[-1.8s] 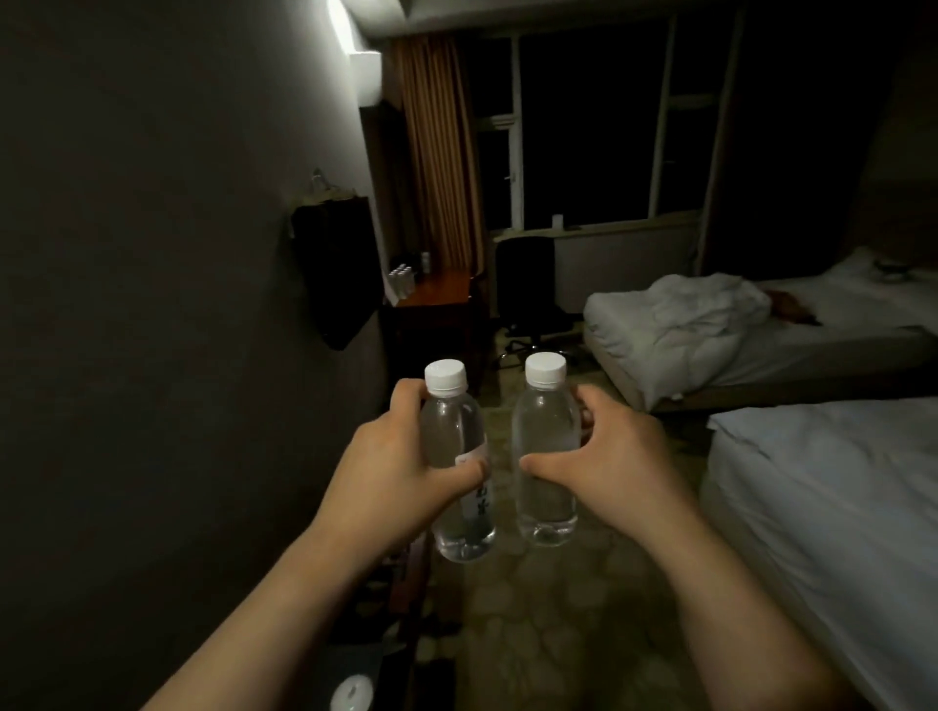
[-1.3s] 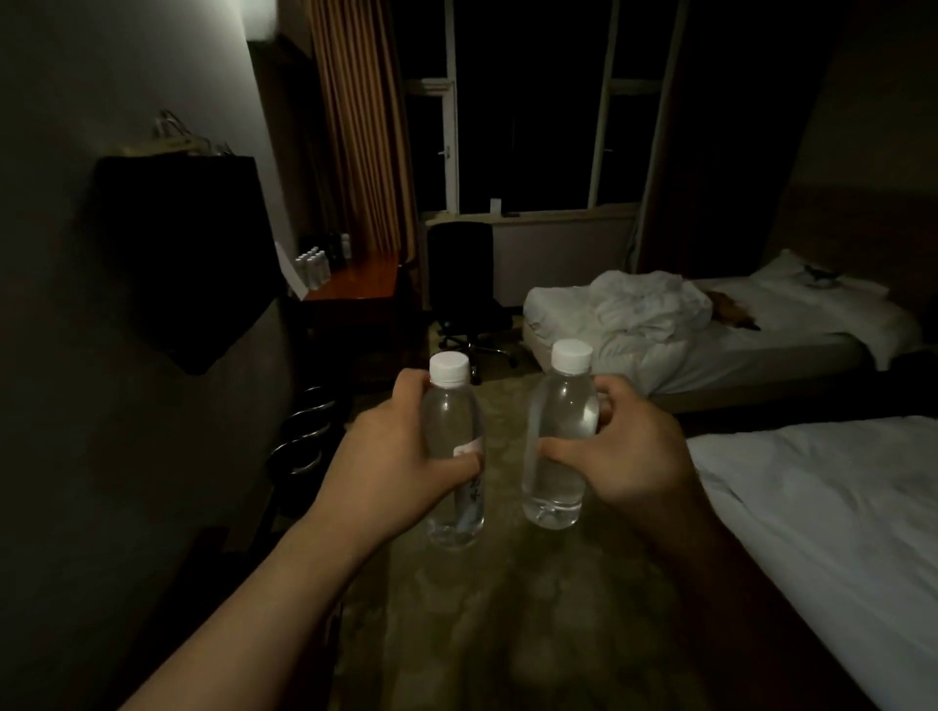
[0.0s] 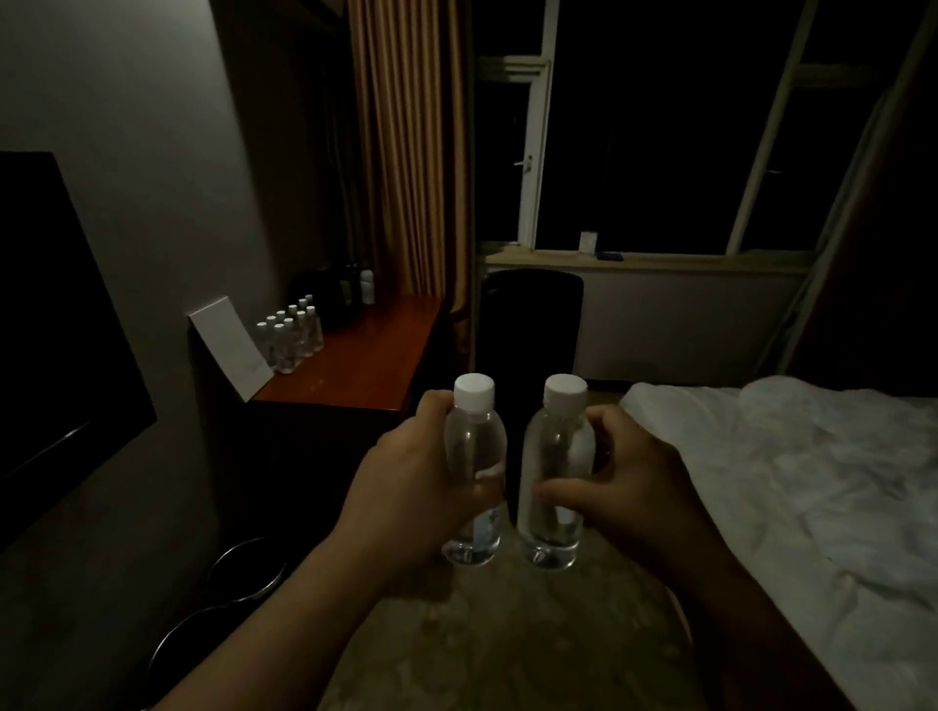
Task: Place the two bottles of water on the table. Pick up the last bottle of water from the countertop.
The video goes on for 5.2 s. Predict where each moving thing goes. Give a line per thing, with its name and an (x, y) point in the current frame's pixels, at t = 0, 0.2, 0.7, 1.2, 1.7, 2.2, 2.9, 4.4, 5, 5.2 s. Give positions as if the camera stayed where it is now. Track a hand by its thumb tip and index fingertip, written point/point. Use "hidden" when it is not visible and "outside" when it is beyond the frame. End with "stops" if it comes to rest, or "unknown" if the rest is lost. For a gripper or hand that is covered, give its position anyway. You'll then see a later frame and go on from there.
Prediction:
clear water bottle with white cap: (475, 469) (441, 362) (429, 284) (412, 264) (379, 263) (353, 262) (328, 296) (331, 275) hidden hidden
clear water bottle with white cap: (557, 472) (494, 364) (467, 287) (441, 257) (404, 253) (369, 256) (335, 289) (334, 272) hidden hidden
left hand: (509, 479)/(475, 402) (461, 367)/(440, 314) (442, 286)/(428, 258) (422, 268)/(404, 248) (387, 265)/(369, 252) (360, 264)/(343, 255) (333, 294)/(320, 292) (326, 270)/(315, 271) (370, 288)/(359, 290) (404, 307)/(398, 313)
right hand: (532, 489)/(557, 422) (477, 370)/(495, 328) (457, 290)/(470, 264) (438, 261)/(439, 242) (403, 257)/(401, 240) (369, 259)/(365, 246) (337, 291)/(328, 283) (332, 272)/(319, 267) (378, 283)/(353, 280) (402, 299)/(376, 299)

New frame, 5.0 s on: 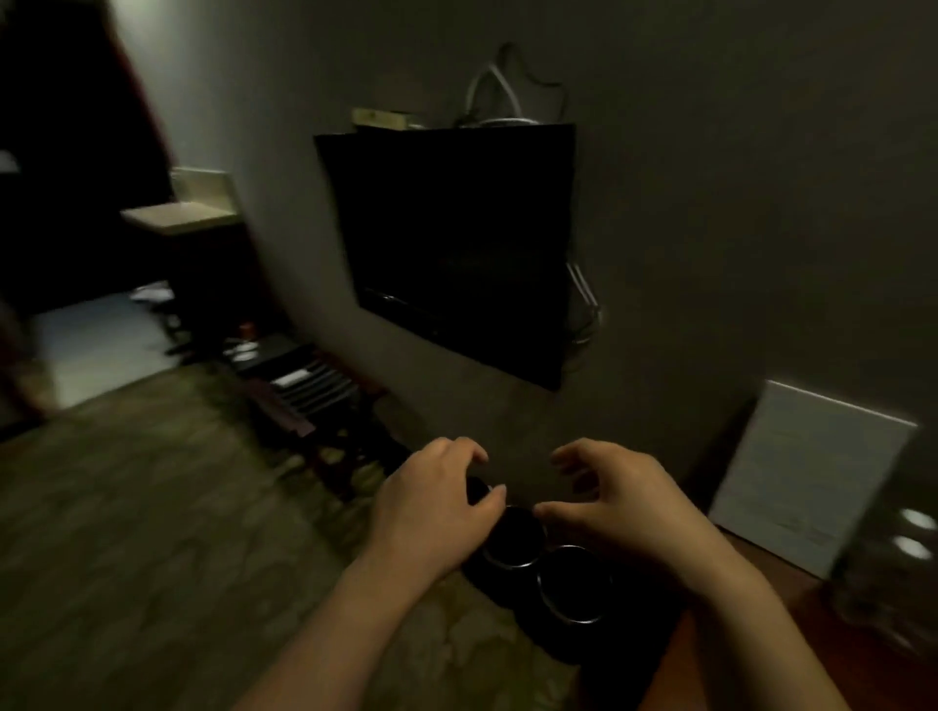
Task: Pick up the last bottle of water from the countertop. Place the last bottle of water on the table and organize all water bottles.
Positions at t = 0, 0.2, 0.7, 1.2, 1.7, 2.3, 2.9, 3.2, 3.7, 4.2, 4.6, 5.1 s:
left hand: (507, 482)/(490, 452) (312, 469)/(296, 446) (177, 361)/(166, 354) (112, 299)/(100, 294) (42, 244)/(35, 239) (50, 220)/(46, 217) (34, 207)/(34, 205) (63, 199)/(66, 196) (121, 184)/(125, 180) (166, 183)/(167, 176) (179, 183)/(179, 179) (152, 176)/(159, 172)
right hand: (531, 509)/(540, 447) (342, 476)/(359, 426) (203, 355)/(215, 332) (135, 282)/(139, 271) (63, 245)/(69, 235) (53, 220)/(59, 213) (42, 212)/(49, 205) (70, 203)/(81, 197) (125, 191)/(134, 187) (153, 192)/(164, 188) (159, 193)/(169, 191) (148, 192)/(157, 189)

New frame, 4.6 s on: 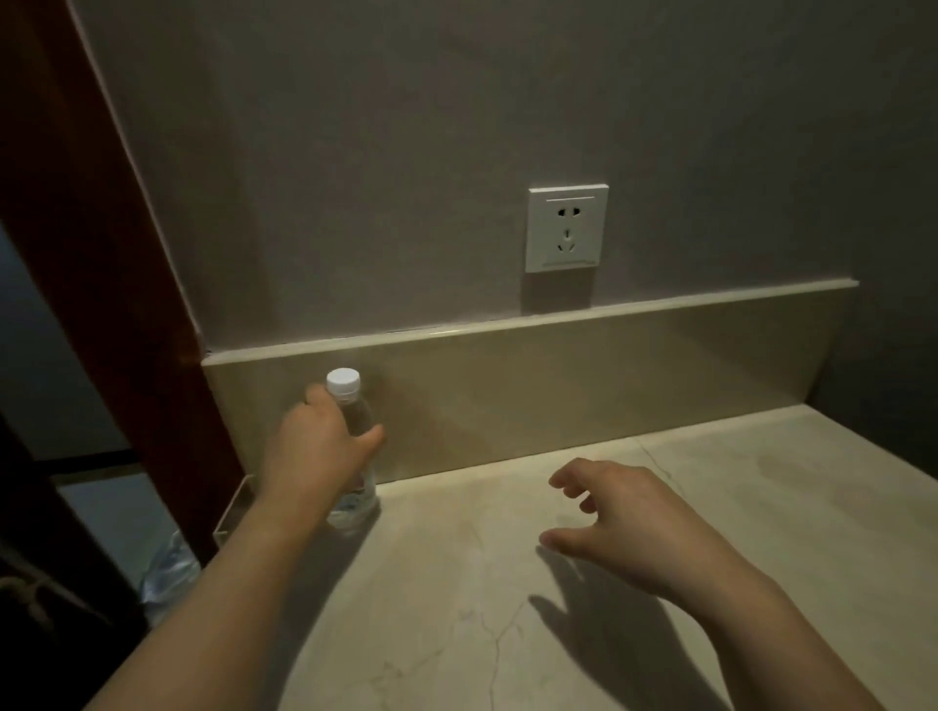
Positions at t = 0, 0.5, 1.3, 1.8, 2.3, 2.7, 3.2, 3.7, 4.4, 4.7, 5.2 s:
clear water bottle with white cap: (350, 452) (692, 446) outside outside hidden outside outside outside outside outside outside
left hand: (379, 422)/(324, 404) (776, 435)/(702, 389) unknown
right hand: (540, 537)/(546, 479) (830, 555)/(834, 487) unknown

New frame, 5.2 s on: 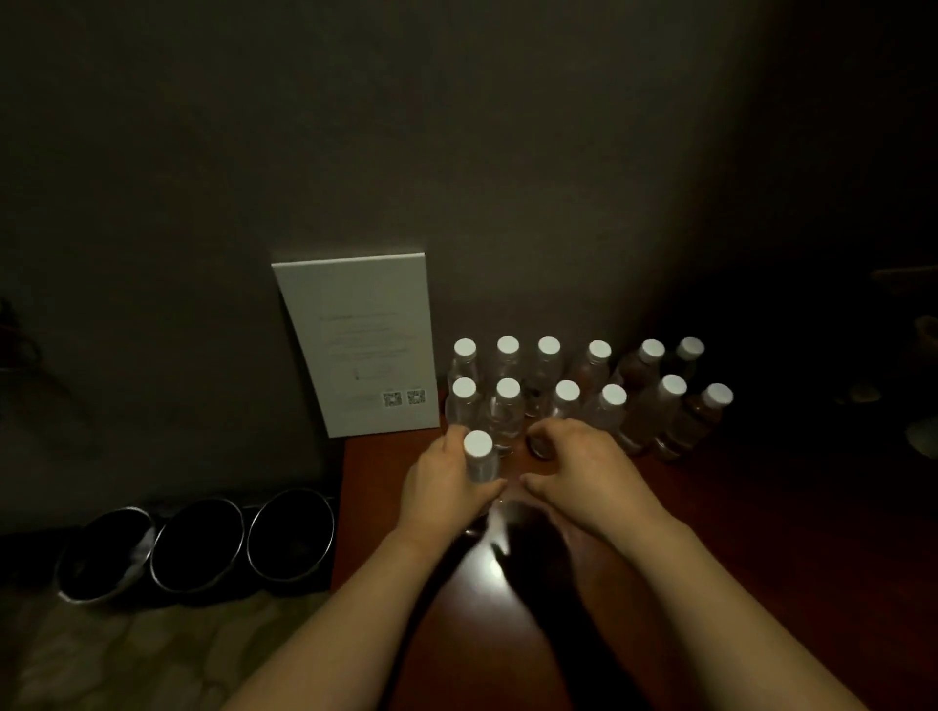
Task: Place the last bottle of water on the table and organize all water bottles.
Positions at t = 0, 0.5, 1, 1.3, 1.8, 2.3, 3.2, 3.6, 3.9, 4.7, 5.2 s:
clear water bottle with white cap: (544, 374) (544, 374) (544, 374) (544, 374) hidden hidden hidden (540, 362) (531, 359) (532, 369) (532, 369)
clear water bottle with white cap: (589, 377) (589, 377) (589, 377) (589, 377) (589, 377) (589, 377) hidden hidden hidden (587, 368) (568, 360)
left hand: (511, 481)/(472, 438) (520, 480)/(488, 444) (430, 374)/(433, 345) (471, 353)/(487, 335) (470, 352)/(467, 331) (464, 354)/(462, 328) (467, 356)/(464, 328) (502, 360)/(506, 329) (501, 360)/(500, 338) (544, 358)/(543, 333) (541, 359)/(536, 338)
right hand: (520, 480)/(524, 432) (519, 440)/(515, 405) (532, 341)/(523, 313) (516, 348)/(496, 334) (503, 345)/(498, 332) (489, 345)/(495, 331) (500, 359)/(491, 318) (542, 354)/(536, 347) (540, 349)/(530, 343) (595, 363)/(578, 361) (570, 357)/(568, 341)

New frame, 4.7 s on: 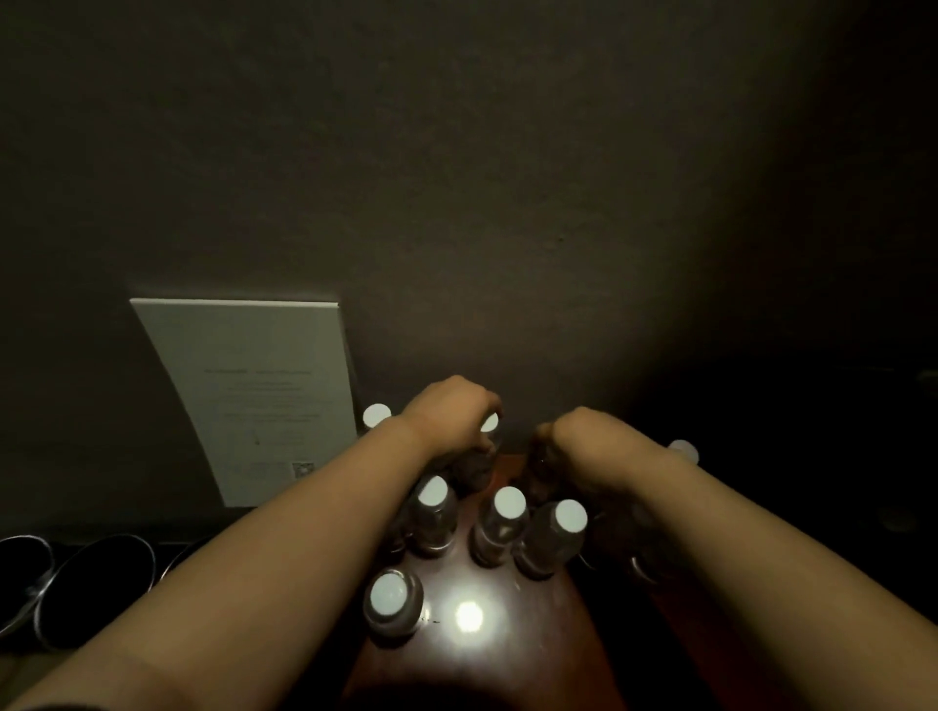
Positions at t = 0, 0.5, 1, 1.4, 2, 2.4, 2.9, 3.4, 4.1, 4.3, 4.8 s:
clear water bottle with white cap: (682, 548) (682, 548) (682, 548) (682, 548) (682, 548) (682, 548) (682, 548) (682, 548) (688, 538) (686, 526) (675, 464)
clear water bottle with white cap: (545, 465) (524, 450) (528, 454) (531, 459) (529, 457) (533, 457) hidden hidden (531, 442) stops
clear water bottle with white cap: hidden hidden hidden (608, 473) (576, 459) (569, 457) (577, 461) stops
clear water bottle with white cap: (663, 474) (663, 474) hidden hidden hidden hidden (661, 466) (614, 463) (621, 464) stops
left hand: (493, 445)/(498, 410) (489, 446)/(489, 415) (502, 451)/(513, 398) (541, 457)/(541, 424) (539, 460)/(541, 422) (541, 461)/(541, 423) (587, 464)/(583, 427) (580, 463)/(577, 430) (637, 458)/(647, 417) stops
right hand: (555, 462)/(535, 453) (527, 447)/(528, 424) (542, 454)/(553, 380) (624, 449)/(611, 447) (584, 458)/(583, 422) (582, 453)/(569, 425) (659, 472)/(660, 442) (634, 456)/(608, 430) (681, 549)/(681, 499) (695, 502)/(694, 501) (678, 443)/(675, 437)

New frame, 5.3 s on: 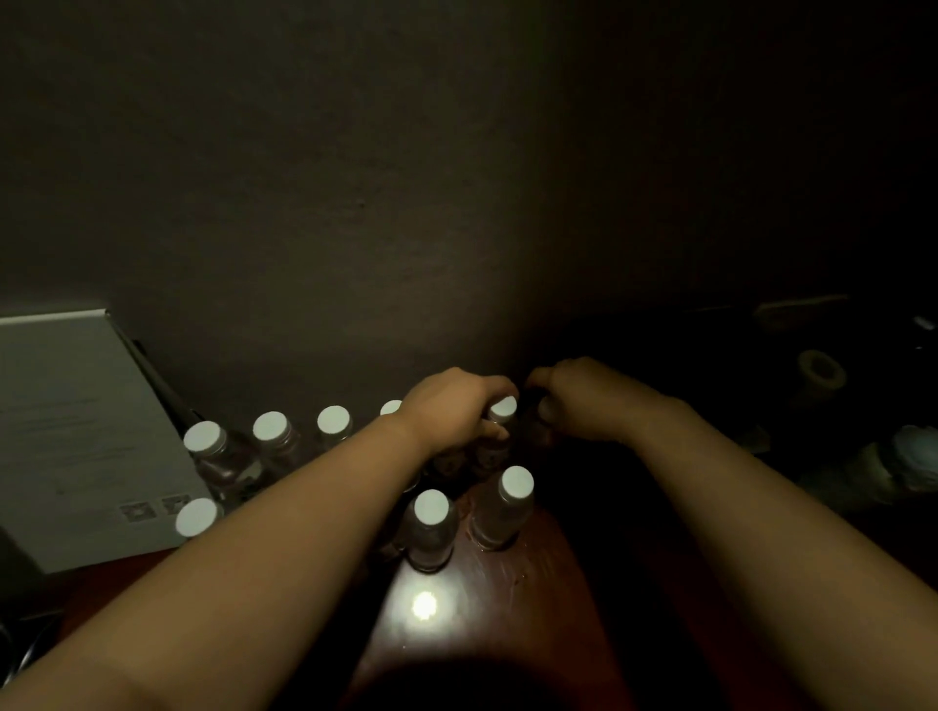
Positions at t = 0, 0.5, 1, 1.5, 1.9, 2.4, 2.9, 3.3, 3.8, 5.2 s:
clear water bottle with white cap: (299, 542) (299, 542) (299, 542) (299, 542) (299, 542) (286, 528) (284, 530) (281, 527) (291, 529) hidden
clear water bottle with white cap: (378, 529) (378, 529) (378, 529) (378, 529) (378, 529) (378, 529) (378, 529) (378, 529) (389, 512) (368, 507)
clear water bottle with white cap: (429, 531) (429, 531) (429, 531) (429, 531) (429, 531) (429, 531) (429, 531) (429, 531) (429, 531) (415, 515)
left hand: (503, 430)/(512, 391) (502, 430)/(511, 392) (501, 433)/(509, 394) (458, 412)/(454, 356) (212, 544)/(215, 487) (223, 540)/(209, 495) (224, 531)/(207, 487) (221, 528)/(209, 485) (277, 520)/(288, 473) (356, 517)/(349, 477)
right hand: (542, 415)/(531, 394) (540, 410)/(546, 410) (530, 399)/(540, 399) (519, 395)/(550, 409) (290, 487)/(304, 453) (285, 514)/(283, 498) (260, 524)/(290, 484) (278, 513)/(284, 475) (346, 525)/(344, 513) (405, 518)/(415, 472)

